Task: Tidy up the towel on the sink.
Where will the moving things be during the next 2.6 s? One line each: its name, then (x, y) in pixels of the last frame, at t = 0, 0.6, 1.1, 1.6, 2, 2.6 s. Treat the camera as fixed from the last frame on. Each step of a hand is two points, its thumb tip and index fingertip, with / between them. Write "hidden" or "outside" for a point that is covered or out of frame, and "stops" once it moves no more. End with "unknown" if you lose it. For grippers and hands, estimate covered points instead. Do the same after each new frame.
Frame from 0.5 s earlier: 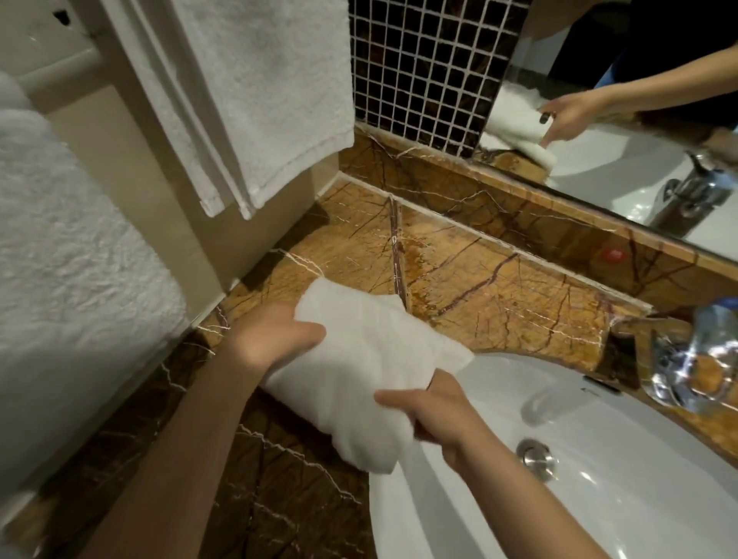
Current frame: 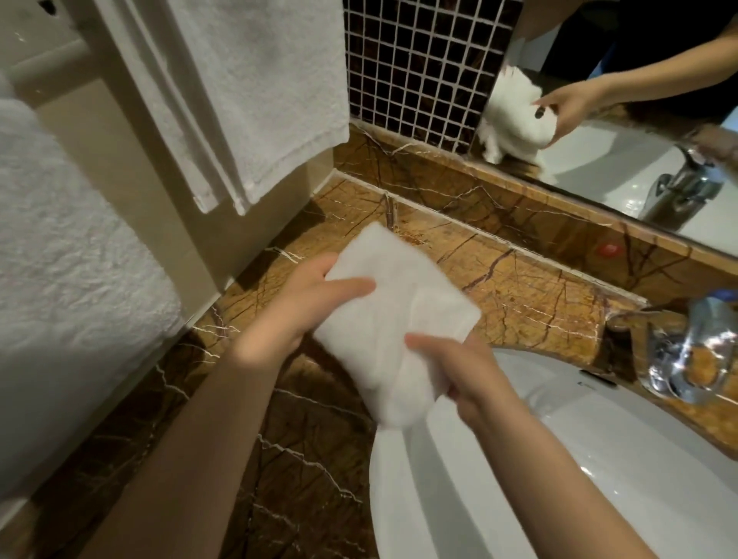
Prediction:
white hand towel: (394, 323) (342, 335) (361, 310) (393, 317) (361, 323) (370, 321)
left hand: (374, 279)/(371, 267) (307, 324)/(283, 349) (313, 254)/(316, 258) (356, 267)/(350, 259) (314, 274)/(305, 272) (320, 269)/(312, 260)
right hand: (406, 337)/(420, 307) (377, 358)/(376, 330) (414, 299)/(424, 277) (428, 300)/(445, 296) (400, 310)/(425, 293) (416, 315)/(444, 289)

